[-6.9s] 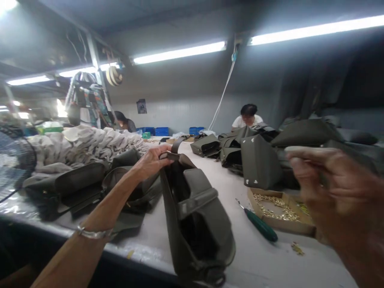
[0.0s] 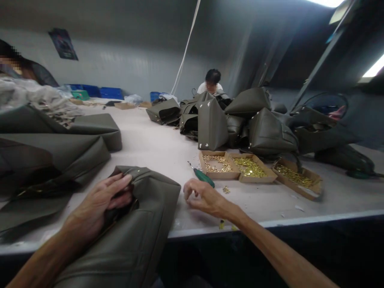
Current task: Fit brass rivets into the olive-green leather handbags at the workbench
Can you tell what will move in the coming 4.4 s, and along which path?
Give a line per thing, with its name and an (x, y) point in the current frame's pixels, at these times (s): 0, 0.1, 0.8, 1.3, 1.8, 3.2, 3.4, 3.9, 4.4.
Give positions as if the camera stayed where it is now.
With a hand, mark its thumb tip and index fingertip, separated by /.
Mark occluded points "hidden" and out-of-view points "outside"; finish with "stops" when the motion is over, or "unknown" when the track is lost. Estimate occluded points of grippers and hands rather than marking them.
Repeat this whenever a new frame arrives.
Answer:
olive-green leather handbag: (131, 232) (128, 239) (117, 247) (140, 218) (137, 218) (142, 217) (141, 217) (145, 224) (146, 224)
left hand: (136, 177)/(131, 183) (135, 178)/(129, 186) (133, 176)/(125, 186) (137, 178)/(141, 185) (138, 175)/(144, 180) (139, 175)/(141, 182) (139, 175)/(140, 183) (139, 175)/(144, 177) (138, 175)/(142, 181)
right hand: (192, 196)/(190, 195) (187, 206)/(184, 205) (185, 203)/(182, 206) (147, 171)/(146, 174) (144, 173)/(144, 176) (141, 168)/(142, 167) (143, 172)/(147, 175) (141, 170)/(148, 174) (139, 172)/(147, 175)

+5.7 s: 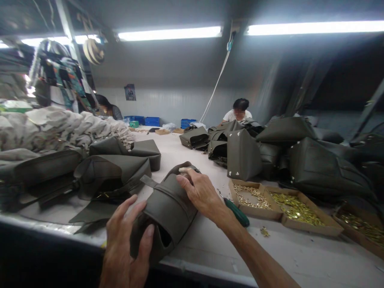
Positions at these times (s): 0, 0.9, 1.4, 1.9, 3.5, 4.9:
olive-green leather handbag: (167, 210) (179, 246) (178, 254) (172, 249) hidden hidden
left hand: (151, 226)/(145, 204) (135, 242)/(145, 218) (126, 225)/(136, 231) (119, 233)/(136, 214) unknown
right hand: (179, 175)/(179, 173) outside (152, 226)/(149, 234) (162, 220)/(162, 229) unknown

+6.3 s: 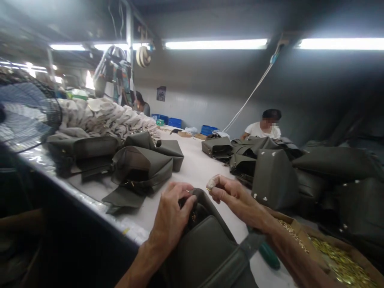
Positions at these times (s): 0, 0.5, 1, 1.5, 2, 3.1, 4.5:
olive-green leather handbag: (205, 252) (202, 250) (207, 252) (204, 260) (206, 257) (188, 241) (187, 251)
brass rivet fitting: (210, 189) (198, 192) (196, 190) hidden hidden hidden hidden
left hand: (192, 195)/(194, 191) (192, 195)/(194, 192) (190, 194)/(194, 191) (181, 206)/(188, 191) (175, 203)/(185, 192) (174, 189)/(180, 186) (171, 197)/(176, 194)
right hand: (210, 188)/(212, 193) (199, 191)/(201, 196) (197, 190)/(199, 195) (200, 191)/(202, 194) (203, 196)/(203, 194) unknown

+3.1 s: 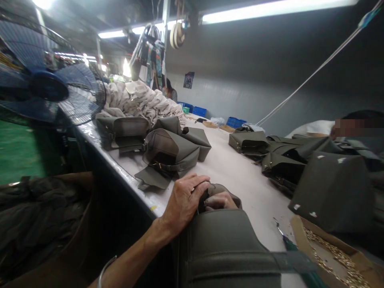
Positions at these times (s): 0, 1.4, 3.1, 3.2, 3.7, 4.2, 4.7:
olive-green leather handbag: (222, 244) (219, 254) (221, 262) (221, 258) (210, 252) (193, 253) (193, 258)
green-handled offset screwdriver: (301, 264) (301, 264) (295, 255) (292, 254) (261, 251) (243, 247) (228, 244)
left hand: (207, 181)/(214, 179) (203, 189)/(207, 186) (206, 189)/(200, 187) (207, 189)/(202, 186) (209, 186)/(206, 183) (204, 191)/(198, 187) (207, 189)/(200, 186)

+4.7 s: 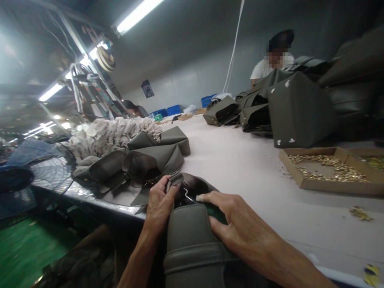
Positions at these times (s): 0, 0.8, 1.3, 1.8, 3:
olive-green leather handbag: (195, 240) (200, 233) (203, 236) (197, 237) (202, 217)
green-handled offset screwdriver: (213, 211) (215, 202) (224, 205) (205, 196) (226, 197)
right hand: (211, 217)/(194, 198) (211, 199)/(199, 190) (213, 189)/(199, 184) (200, 199)/(192, 189) (213, 184)/(205, 182)

